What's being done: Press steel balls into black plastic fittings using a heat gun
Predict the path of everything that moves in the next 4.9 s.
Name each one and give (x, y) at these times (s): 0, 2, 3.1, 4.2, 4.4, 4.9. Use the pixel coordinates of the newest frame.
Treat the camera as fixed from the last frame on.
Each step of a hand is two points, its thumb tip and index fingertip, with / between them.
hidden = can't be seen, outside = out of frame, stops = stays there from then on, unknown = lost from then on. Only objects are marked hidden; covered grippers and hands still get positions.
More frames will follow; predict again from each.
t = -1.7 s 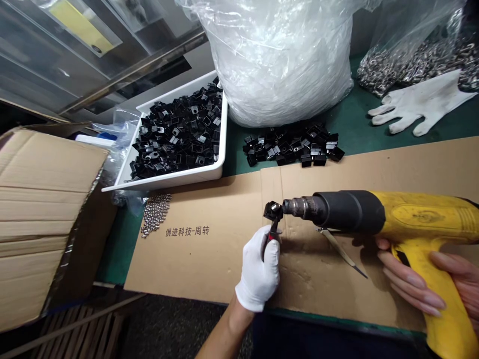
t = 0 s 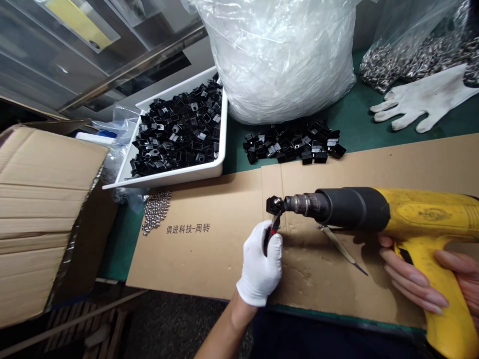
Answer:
yellow heat gun: (412, 219) outside stops
red and black pliers: (272, 229) (264, 221) (267, 255) (279, 258) (282, 256) (283, 257)
L-shaped hex key: hidden (380, 210) (294, 231) stops
black plastic fitting: (274, 204) (263, 195) (275, 229) (282, 229) stops
small steel insert: (276, 200) (263, 191) (277, 224) (284, 224) stops
left hand: (276, 235)/(278, 230) (262, 226)/(273, 227) (266, 260)/(275, 272) (274, 258)/(291, 278) (275, 256)/(294, 277) (277, 256)/(297, 279)
right hand: (432, 254)/(390, 250) (418, 224)/(422, 207) (301, 244)/(284, 227) (298, 244)/(288, 226) stops

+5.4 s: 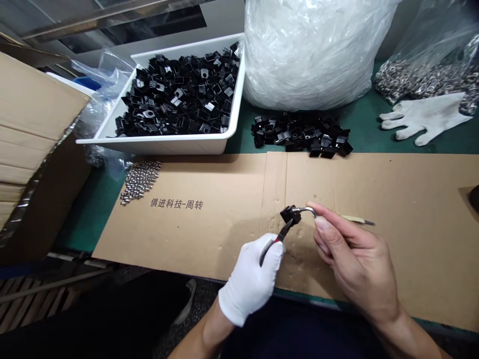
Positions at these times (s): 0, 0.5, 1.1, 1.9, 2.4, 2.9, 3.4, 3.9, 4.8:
red and black pliers: (278, 238) (273, 243) (268, 246) (265, 240) (260, 240) (264, 245) (266, 250) (271, 247) (270, 253)
L-shaped hex key: (314, 212) (314, 217) (313, 223) (318, 218) (310, 217) (318, 216) (311, 221) (312, 217) (315, 237)
black plastic fitting: (290, 214) (290, 222) (288, 228) (287, 226) (275, 223) (275, 220) (277, 222) (285, 224) (292, 237)
small steel insert: (294, 210) (295, 217) (292, 222) (295, 222) (285, 217) (284, 212) (286, 213) (290, 215) (303, 234)
left hand: (280, 242)/(281, 261) (277, 248)/(273, 260) (270, 251)/(267, 256) (267, 246)/(263, 247) (262, 243)/(259, 261) (255, 238)/(274, 274) (254, 238)/(277, 285) (270, 245)/(279, 272) (272, 260)/(269, 259)
right hand: (318, 226)/(310, 206) (321, 226)/(307, 210) (318, 226)/(317, 255) (319, 215)/(322, 240) (312, 212)/(311, 238) (318, 228)/(308, 242) (312, 233)/(299, 246) (314, 223)/(305, 242) (318, 239)/(326, 258)

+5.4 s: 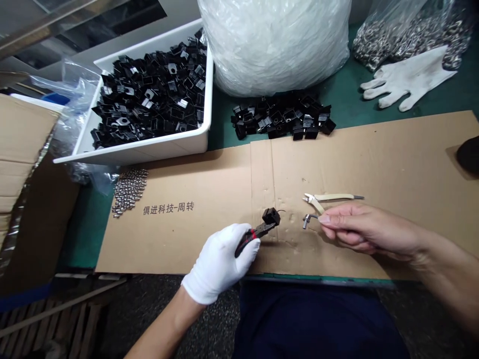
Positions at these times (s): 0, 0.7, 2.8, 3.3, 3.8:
red and black pliers: (253, 234) (215, 234) (77, 160) (213, 148) hidden
L-shaped hex key: (320, 217) (284, 218) hidden (357, 144) (366, 144)
black plastic fitting: (271, 216) (222, 212) hidden hidden hidden
small steel insert: (305, 221) (264, 222) hidden hidden hidden
left hand: (255, 241)/(253, 241) (217, 240)/(226, 240) (86, 168)/(86, 166) (202, 163)/(197, 150) (252, 130)/(243, 117)
right hand: (318, 219)/(331, 241) (277, 216)/(284, 238) unknown

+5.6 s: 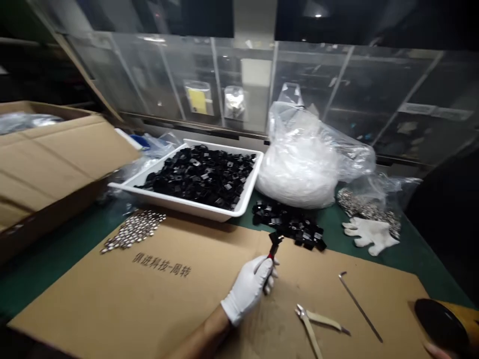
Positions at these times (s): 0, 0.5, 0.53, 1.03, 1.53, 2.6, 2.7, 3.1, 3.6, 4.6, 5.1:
yellow heat gun: (453, 328) (420, 332) (418, 332) (391, 336) (369, 338) (366, 335) stops
red and black pliers: (271, 257) (260, 258) (259, 257) (266, 263) (265, 260) hidden hidden (265, 262) stops
black plastic fitting: (275, 238) (260, 235) (258, 234) (268, 240) (266, 242) hidden hidden (268, 244) stops
left hand: (271, 256)/(276, 265) (251, 254)/(273, 262) (250, 253)/(272, 262) (262, 257)/(272, 270) (266, 261)/(271, 268) unknown

